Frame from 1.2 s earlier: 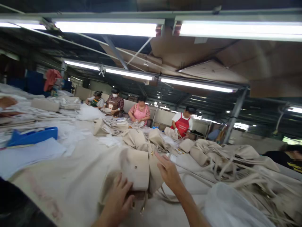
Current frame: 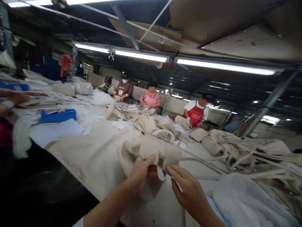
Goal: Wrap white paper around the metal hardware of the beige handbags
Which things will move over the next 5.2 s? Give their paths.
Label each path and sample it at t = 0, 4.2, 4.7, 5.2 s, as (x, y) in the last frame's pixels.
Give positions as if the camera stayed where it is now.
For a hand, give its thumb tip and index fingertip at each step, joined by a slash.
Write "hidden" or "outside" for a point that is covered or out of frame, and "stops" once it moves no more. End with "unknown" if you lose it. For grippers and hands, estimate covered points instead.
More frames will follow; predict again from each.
beige handbag: (149, 161) hidden (154, 198) (151, 185)

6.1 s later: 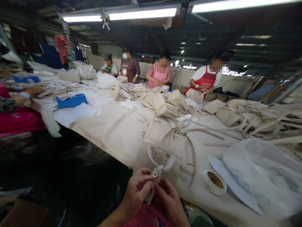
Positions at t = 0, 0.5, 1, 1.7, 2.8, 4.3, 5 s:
beige handbag: (158, 154) (160, 153) (160, 153) (159, 152) (160, 155) (167, 143) (167, 143)
left hand: (151, 181)/(157, 180) (156, 191)/(152, 185) (158, 188)/(151, 187) (159, 186)/(151, 181) (155, 170)/(155, 176) (165, 163)/(162, 163) (165, 163)/(161, 162)
right hand: (156, 184)/(154, 180) (156, 186)/(158, 175) (159, 188)/(158, 184) (160, 188)/(162, 191) (152, 197)/(149, 185) (231, 178)/(226, 173) (228, 177)/(226, 177)

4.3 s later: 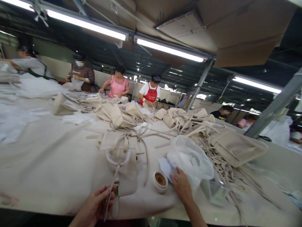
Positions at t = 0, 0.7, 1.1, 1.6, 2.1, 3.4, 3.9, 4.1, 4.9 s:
beige handbag: (118, 163) (117, 163) (116, 165) (114, 167) (114, 168) (112, 164) stops
white wrapping paper sheet: (166, 168) (166, 167) (168, 173) (170, 171) (160, 187) (115, 214) (111, 202) (109, 203) (107, 209)
left hand: (114, 190)/(113, 189) (113, 189)/(111, 189) (115, 189)/(112, 194) (115, 187)/(112, 193) (113, 188)/(114, 190) (109, 202)/(110, 198) (103, 211)/(98, 208) (92, 205)/(90, 201) (96, 226)/(101, 219)
right hand: (172, 175)/(170, 172) (171, 175)/(170, 175) (172, 173)/(172, 176) (175, 170)/(176, 175) (159, 188)/(158, 189) (113, 201)/(112, 200) (108, 193)/(108, 190) (108, 191)/(109, 187) (117, 171)/(114, 175)

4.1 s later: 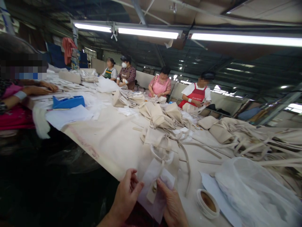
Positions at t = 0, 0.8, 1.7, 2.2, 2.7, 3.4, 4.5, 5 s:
white wrapping paper sheet: (157, 189) (154, 193) (168, 194) (170, 190) (170, 193) (171, 194) (177, 196) (174, 195)
left hand: (143, 183)/(141, 179) (146, 201)/(147, 198) (167, 185)/(164, 186) (170, 190)/(167, 188) (172, 195)/(172, 193) (173, 197)/(175, 196) (174, 185)/(172, 181) (171, 178)/(170, 180)
right hand: (157, 179)/(155, 175) (164, 165)/(159, 167) (169, 174)/(168, 171) (168, 193)/(168, 203) (173, 193)/(174, 196) (169, 194)/(166, 192) (177, 207)/(175, 204) unknown

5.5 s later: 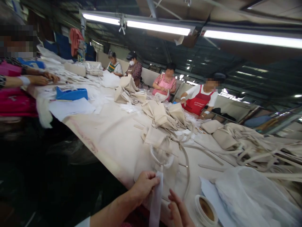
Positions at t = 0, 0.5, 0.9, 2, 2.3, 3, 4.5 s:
white wrapping paper sheet: (157, 197) (149, 197) (154, 189) (150, 181) (149, 180) (159, 181) (147, 198)
left hand: (163, 179)/(160, 185) (158, 174)/(153, 176) (159, 177)/(160, 182) (155, 179)/(153, 174) (154, 178)/(152, 173) (162, 179)/(159, 181) (159, 182)/(150, 180)

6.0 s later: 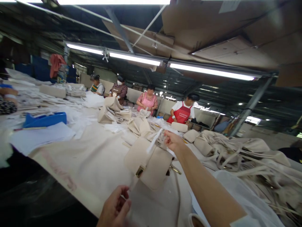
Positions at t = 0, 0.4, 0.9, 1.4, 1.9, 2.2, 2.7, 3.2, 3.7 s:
beige handbag: (149, 163) (145, 157) (148, 163) (148, 165) (147, 167) (147, 164) stops
left hand: (129, 199)/(130, 191) (137, 152)/(131, 141) (146, 174)/(146, 166) (146, 168)/(145, 175) (148, 172)/(144, 173) (150, 167)/(146, 166) (146, 170)/(142, 167) (142, 169)/(141, 167) (141, 169)/(141, 166)
right hand: (164, 130)/(165, 130) (170, 119)/(166, 116) (176, 139)/(166, 133) (176, 140)/(168, 136) (173, 143)/(167, 138) (170, 144)/(166, 143) (176, 157)/(169, 158) (229, 206)/(228, 209) (235, 210)/(229, 208)

